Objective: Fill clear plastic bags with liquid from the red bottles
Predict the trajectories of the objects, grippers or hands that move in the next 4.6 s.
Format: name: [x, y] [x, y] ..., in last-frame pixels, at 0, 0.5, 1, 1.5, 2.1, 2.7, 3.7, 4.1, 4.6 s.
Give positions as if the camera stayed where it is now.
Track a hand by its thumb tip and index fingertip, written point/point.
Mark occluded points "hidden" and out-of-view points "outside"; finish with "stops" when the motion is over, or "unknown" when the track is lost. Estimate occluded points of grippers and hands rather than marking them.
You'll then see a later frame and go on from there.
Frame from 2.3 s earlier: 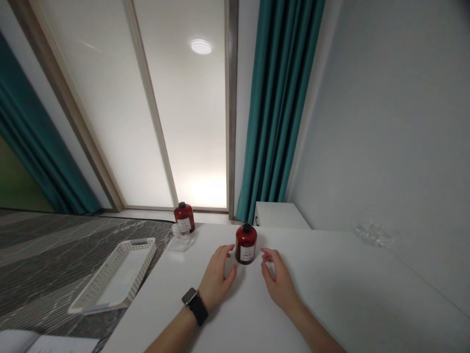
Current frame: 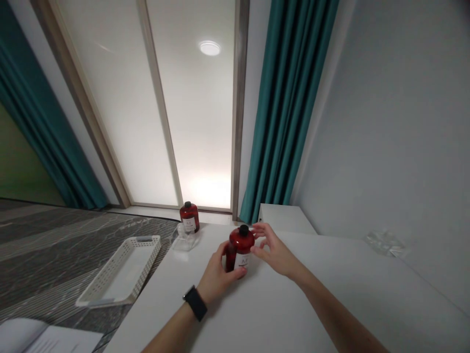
red bottle with white label: [240, 250] [238, 245] [222, 227] [218, 223] stops
dark red bottle with white label: [189, 218] [189, 218] [189, 218] [189, 218] [189, 218] [189, 218] [189, 218] [188, 219] [193, 230]
clear plastic dispenser bottle: [186, 241] [186, 241] [186, 241] [186, 241] [186, 241] [184, 244] [229, 267] [233, 269] [235, 265]
black bottle cap: [188, 204] [188, 204] [188, 204] [188, 204] [188, 204] [188, 204] [188, 204] [187, 206] [192, 215]
white dispenser pump: [181, 228] [181, 228] [181, 228] [181, 228] [181, 228] [180, 230] [228, 255] [235, 258] [237, 255]
left hand: [243, 269]/[237, 243] [226, 262]/[224, 241] [212, 269]/[218, 267] [212, 270]/[217, 266] [214, 271]/[219, 269] [186, 241]/[174, 233] [193, 234]/[190, 225] [195, 220]/[184, 209] [199, 231]/[191, 219]
right hand: [252, 248]/[250, 229] [239, 249]/[243, 227] [221, 229]/[227, 214] [219, 227]/[226, 208] [245, 266]/[242, 243] [228, 272]/[223, 251] [237, 278]/[235, 249] [241, 281]/[243, 253] [243, 277]/[245, 250]

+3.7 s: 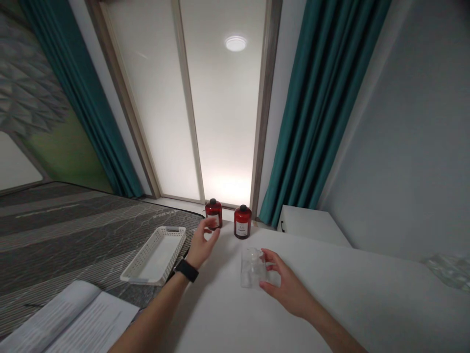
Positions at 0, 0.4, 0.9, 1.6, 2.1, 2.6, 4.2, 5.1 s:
red bottle with white label: [242, 223] [242, 223] [242, 223] [242, 223] [242, 223] [243, 222] [213, 213] [213, 213]
dark red bottle with white label: [214, 213] [213, 215] [218, 227] [263, 270] [267, 272] stops
clear plastic dispenser bottle: [253, 270] [257, 272] [259, 268] [295, 284] [296, 286] [294, 285] [295, 292] [295, 292]
black bottle cap: [213, 201] [212, 202] [217, 212] [265, 252] [271, 254] stops
white dispenser pump: [253, 257] [260, 261] [262, 258] [299, 273] [300, 276] stops
left hand: [219, 231]/[216, 221] [219, 216]/[209, 205] [223, 229]/[216, 215] [269, 281]/[263, 251] [265, 273]/[264, 251] [245, 237]/[233, 219] [217, 228]/[212, 219] [247, 264]/[248, 243]
right hand: [263, 283]/[261, 251] [267, 287]/[268, 257] [269, 283]/[271, 254] [307, 303]/[305, 269] [308, 306]/[305, 272] [306, 305]/[305, 273] unknown

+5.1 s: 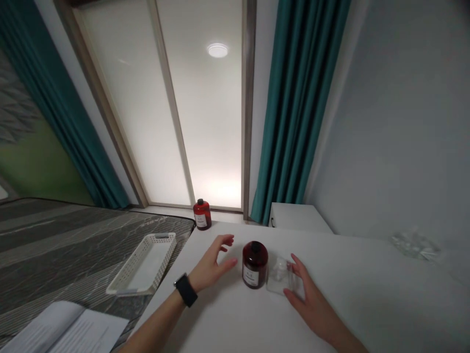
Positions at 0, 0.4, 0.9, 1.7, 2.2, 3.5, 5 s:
dark red bottle with white label: [255, 265] [254, 263] [255, 270] [253, 271] stops
black bottle cap: [256, 247] [256, 246] [256, 252] [252, 251] [250, 258] [251, 254] [253, 254]
left hand: [234, 258]/[234, 238] [259, 278]/[252, 244] [258, 280]/[252, 252] [256, 285]/[250, 253] stops
right hand: [288, 287]/[292, 257] [288, 288]/[290, 255] [294, 266]/[286, 258] [249, 258]/[250, 253] [256, 263]/[246, 263] [251, 258]/[244, 251] [252, 262]/[242, 247]

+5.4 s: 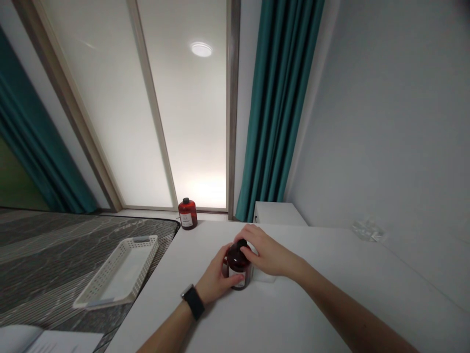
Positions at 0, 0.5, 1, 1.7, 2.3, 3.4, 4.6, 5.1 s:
dark red bottle with white label: [239, 266] [240, 265] [241, 265] [241, 266] [233, 256] [232, 247] stops
clear plastic dispenser bottle: [264, 277] [264, 277] [264, 277] [264, 277] [267, 265] [265, 279] [257, 285] [257, 282]
black bottle cap: [242, 244] [274, 251] [286, 271] [288, 270] hidden hidden [291, 269] [291, 269]
white dispenser pump: hidden [265, 255] [265, 255] [265, 255] [265, 251] [267, 263] [271, 279] [272, 276]
left hand: [242, 276]/[238, 246] [241, 275]/[238, 245] [241, 273]/[237, 245] [242, 275]/[238, 245] [237, 264]/[230, 239] [254, 298]/[251, 262] [256, 302]/[254, 269] [259, 300]/[256, 267]
right hand: [245, 248]/[235, 247] [275, 254]/[273, 249] [287, 273]/[287, 271] [290, 273]/[286, 263] [271, 275]/[267, 243] [270, 288]/[269, 252] [274, 288]/[270, 277] [274, 285]/[269, 271]

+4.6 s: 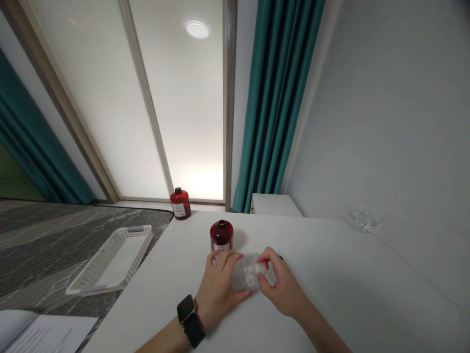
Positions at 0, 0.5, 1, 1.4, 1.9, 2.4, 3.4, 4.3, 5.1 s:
left hand: [245, 289]/[244, 258] [248, 287]/[246, 256] [242, 281]/[242, 253] [241, 279]/[242, 254] [243, 283]/[241, 253] [243, 289]/[240, 256] [245, 287]/[241, 256] stops
right hand: [263, 276]/[260, 266] [263, 274]/[259, 260] [256, 264]/[257, 262] [253, 265]/[253, 261] [254, 273]/[250, 264] [253, 268]/[251, 242] [249, 281]/[242, 247] [255, 267]/[252, 235] [250, 267]/[247, 241]

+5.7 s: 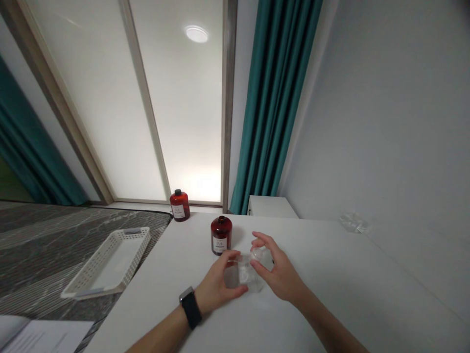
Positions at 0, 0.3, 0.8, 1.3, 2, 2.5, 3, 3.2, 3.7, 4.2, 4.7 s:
white dispenser pump: [259, 254] [268, 247] [270, 248] [273, 252] [274, 254] [276, 257] [283, 258] [282, 246] [276, 239] [276, 240] [281, 243]
right hand: [255, 261]/[253, 235] [262, 249]/[265, 240] [265, 248]/[269, 243] [270, 248]/[277, 247] [273, 250]/[280, 250] [276, 257]/[281, 254] [284, 260]/[286, 257] [282, 246]/[284, 245] [275, 241]/[275, 238] [275, 243]/[275, 239] [284, 241]/[281, 238]

